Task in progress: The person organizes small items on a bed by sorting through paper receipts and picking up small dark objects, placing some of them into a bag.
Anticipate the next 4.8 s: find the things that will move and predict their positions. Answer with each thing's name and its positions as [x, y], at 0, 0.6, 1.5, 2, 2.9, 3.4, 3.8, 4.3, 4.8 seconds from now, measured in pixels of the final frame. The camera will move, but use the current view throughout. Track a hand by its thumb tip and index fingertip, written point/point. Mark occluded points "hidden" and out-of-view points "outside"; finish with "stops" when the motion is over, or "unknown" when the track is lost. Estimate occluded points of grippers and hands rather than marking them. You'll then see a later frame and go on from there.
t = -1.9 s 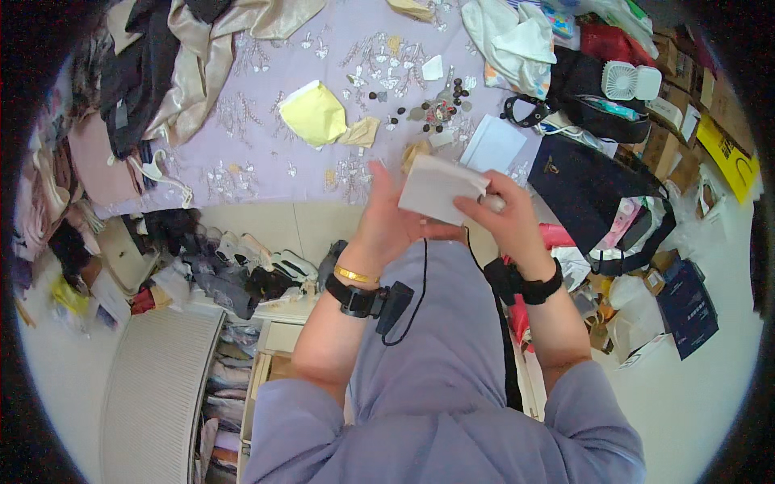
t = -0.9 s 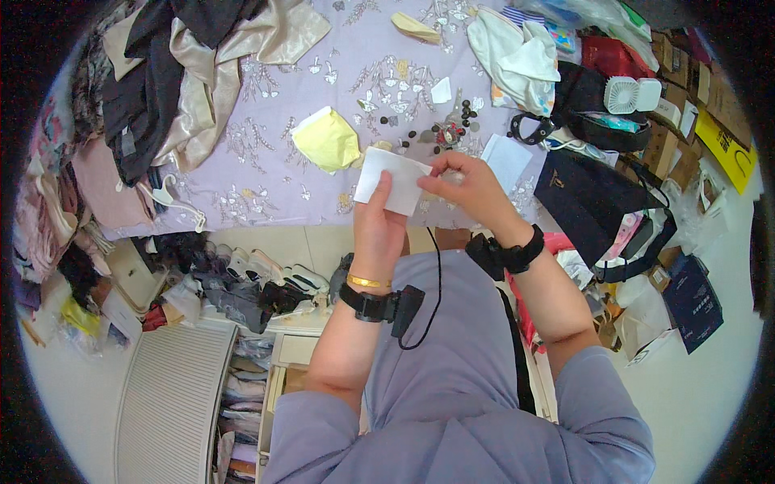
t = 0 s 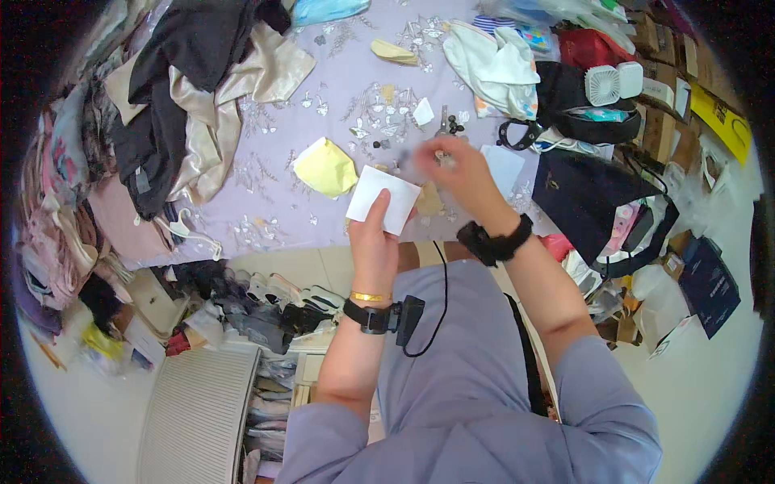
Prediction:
white printed receipt: [383, 200] [434, 208] [455, 257] [454, 259] [451, 265] [443, 264] [453, 265] stops
small crumpled white paper wad: [443, 159] [503, 213] hidden hidden hidden hidden hidden hidden hidden
left hand: [384, 193]/[381, 178] [434, 204]/[432, 183] [404, 209]/[453, 149] [405, 208]/[443, 147] [395, 214]/[443, 148] unknown
right hand: [420, 162]/[429, 145] [474, 208]/[480, 195] [497, 321]/[494, 311] [499, 318]/[496, 310] [498, 322]/[495, 314] [500, 326]/[498, 318] [501, 328]/[497, 319] [498, 327]/[496, 320] [505, 326]/[501, 318]

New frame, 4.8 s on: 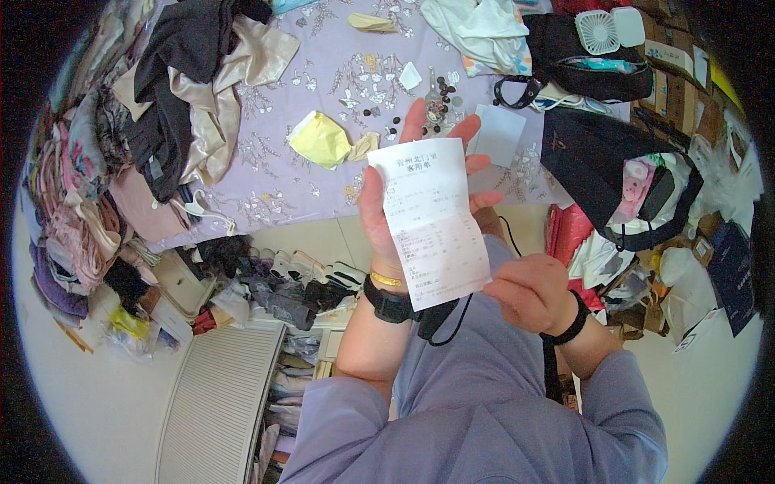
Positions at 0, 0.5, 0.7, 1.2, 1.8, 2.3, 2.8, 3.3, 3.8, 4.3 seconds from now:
white printed receipt: [429, 223] [427, 221] [428, 220] [435, 184] [441, 169] [441, 155] [432, 144] [435, 136] [444, 150] [469, 116]
small crumpled white paper wad: hidden hidden hidden [500, 173] [494, 160] [496, 152] [499, 144] [502, 136] [508, 163] hidden
left hand: [349, 169]/[418, 104] [352, 167]/[422, 103] [350, 168]/[423, 103] [372, 169]/[429, 112] [425, 156]/[425, 157] [413, 155]/[417, 152] [396, 146]/[399, 143] [385, 141]/[389, 145] [386, 140]/[397, 146] [362, 155]/[371, 150]
right hand: [495, 295]/[489, 284] [500, 292]/[490, 282] [501, 289]/[491, 279] [459, 174]/[491, 127] [461, 166]/[470, 156] [472, 146]/[469, 149] [464, 133]/[463, 142] [466, 137]/[468, 143] [473, 163]/[476, 173] [490, 144]/[488, 156]

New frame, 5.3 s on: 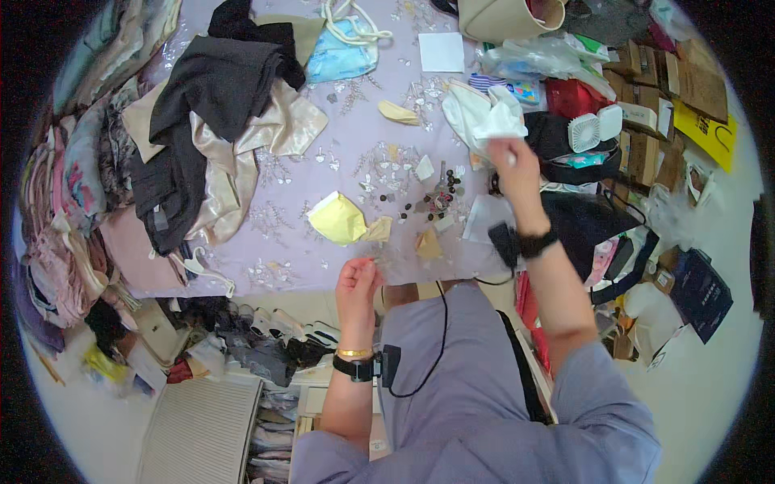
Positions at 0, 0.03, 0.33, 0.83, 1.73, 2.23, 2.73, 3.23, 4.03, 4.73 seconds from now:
large folded white printed form: [487, 219] [487, 219] [485, 218] [490, 249] [494, 276] [482, 290] [484, 302] [505, 266] [499, 290] [512, 272]
small handwritten paper note: hidden hidden hidden hidden hidden hidden hidden [514, 227] [534, 272] [505, 314]
small crumpled white paper wad: [511, 177] [510, 176] [514, 211] [515, 274] [521, 310] [530, 312] [540, 313] [550, 314] hidden hidden
left hand: [366, 265]/[369, 262] [367, 265]/[369, 261] [407, 253]/[410, 248] [469, 259]/[473, 250] [466, 299]/[466, 299] [438, 292]/[433, 283] [472, 313]/[474, 290] [451, 302]/[462, 270] [440, 316]/[442, 281] [492, 311]/[485, 286]
right hand: [490, 148]/[494, 144] [493, 165]/[496, 164] [493, 229]/[498, 232] [498, 268]/[502, 252] [519, 294]/[506, 302] [522, 311]/[511, 309] [520, 330]/[513, 319] [557, 290]/[547, 305] [550, 290]/[568, 263] [533, 321]/[534, 316]

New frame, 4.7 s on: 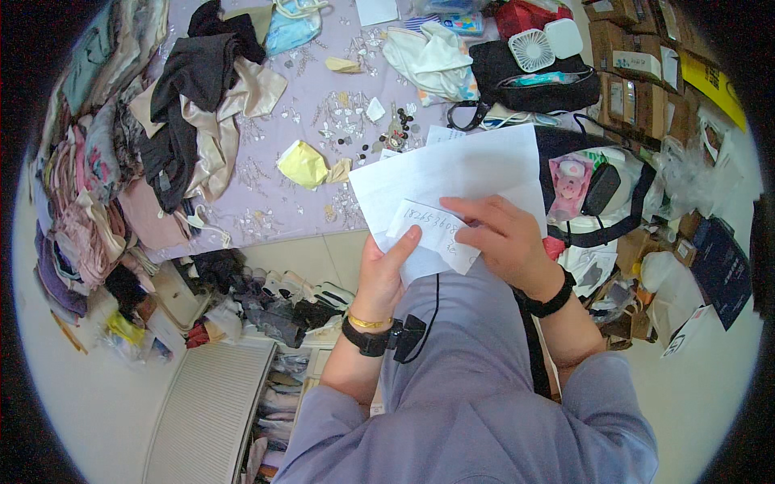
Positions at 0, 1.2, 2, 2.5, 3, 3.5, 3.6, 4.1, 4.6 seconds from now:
large folded white printed form: [448, 194] [424, 205] [424, 209] [425, 221] [421, 222] [424, 235] [425, 236] [421, 210] [422, 203]
small handwritten paper note: [434, 235] [385, 235] [375, 261] [376, 264] [371, 266] [370, 270] [371, 271] [372, 238] [400, 231]
left hand: [416, 230]/[413, 206] [383, 236]/[378, 211] [372, 244]/[354, 209] [375, 248]/[352, 207] [371, 246]/[353, 214] [370, 249]/[352, 212] [369, 249]/[350, 211] [368, 236]/[360, 208] [398, 232]/[390, 208]
right hand: [469, 245]/[468, 238] [499, 177]/[511, 178] [505, 313]/[512, 309] [500, 319]/[510, 317] [501, 319]/[509, 315] [501, 330]/[513, 325] [501, 326]/[515, 322] [488, 237]/[489, 193] [451, 223]/[453, 207]

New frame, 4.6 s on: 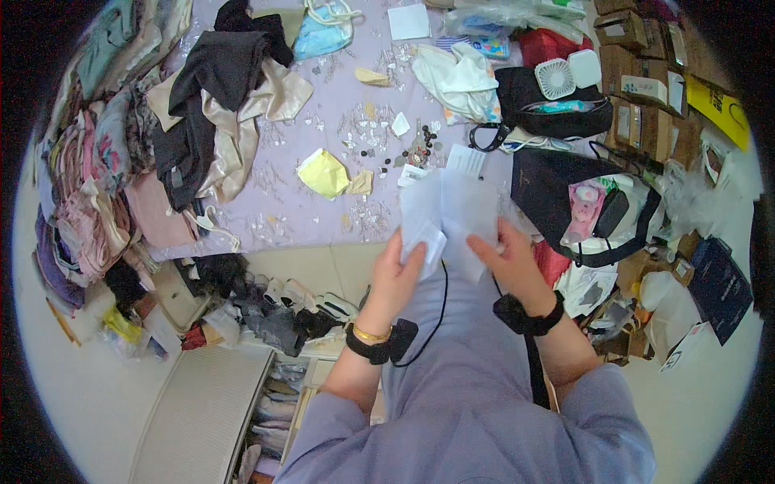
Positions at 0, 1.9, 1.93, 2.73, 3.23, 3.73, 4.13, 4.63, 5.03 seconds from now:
white printed receipt: [408, 22] [424, 14] [424, 13] [433, 201] [411, 204] [422, 193] [431, 183] stops
large folded white printed form: [448, 220] [418, 26] [416, 25] [401, 190] [395, 176] [450, 173] stops
small handwritten paper note: [424, 246] [311, 242] [314, 241] [409, 209] [402, 190] [447, 180] [483, 173] stops
folded white slip with printed text: [465, 161] [465, 161] [465, 161] [465, 161] [456, 169] [479, 207] [476, 207] [458, 213] [458, 231]
small crumpled white paper wad: hidden hidden hidden [448, 225] [466, 233] [488, 243] [509, 253] [513, 235] hidden
left hand: [422, 247]/[414, 223] [303, 248]/[299, 237] [305, 244]/[303, 234] [403, 204]/[409, 199] [391, 185]/[395, 184] [435, 194]/[437, 174] [434, 210]/[437, 219] [439, 215]/[435, 212] [424, 190]/[425, 192]
right hand: [475, 241]/[476, 225] [432, 35]/[450, 30] [429, 35]/[449, 29] [429, 218]/[436, 220] [458, 191]/[467, 193] [499, 236]/[503, 230] [500, 237]/[501, 227] [492, 227]/[496, 207] [485, 270]/[490, 260]

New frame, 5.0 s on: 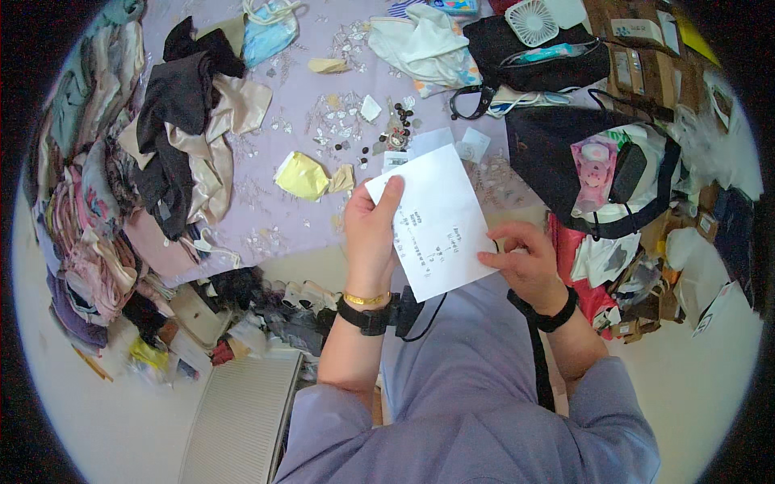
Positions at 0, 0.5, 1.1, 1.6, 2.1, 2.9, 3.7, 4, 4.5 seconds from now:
large folded white printed form: [431, 143] [431, 143] [431, 143] [431, 143] [431, 143] [431, 143] [435, 157] [454, 150] [378, 239]
folded white slip with printed text: [436, 224] [442, 260] [453, 255] [467, 231] [466, 227] [460, 225] [383, 230] [380, 229] [402, 228]
left hand: [396, 179]/[400, 180] [460, 184]/[467, 200] [465, 180]/[478, 195] [360, 196]/[437, 192] [381, 208]/[445, 202] [387, 222]/[446, 205] [373, 234]/[368, 224] stops
right hand: [484, 259]/[487, 247] [464, 314]/[441, 312] [466, 317]/[446, 312] [470, 295]/[457, 289] [469, 294]/[453, 287] [465, 291]/[449, 281] [450, 176]/[466, 170] [462, 177]/[471, 176] [405, 256]/[412, 257]

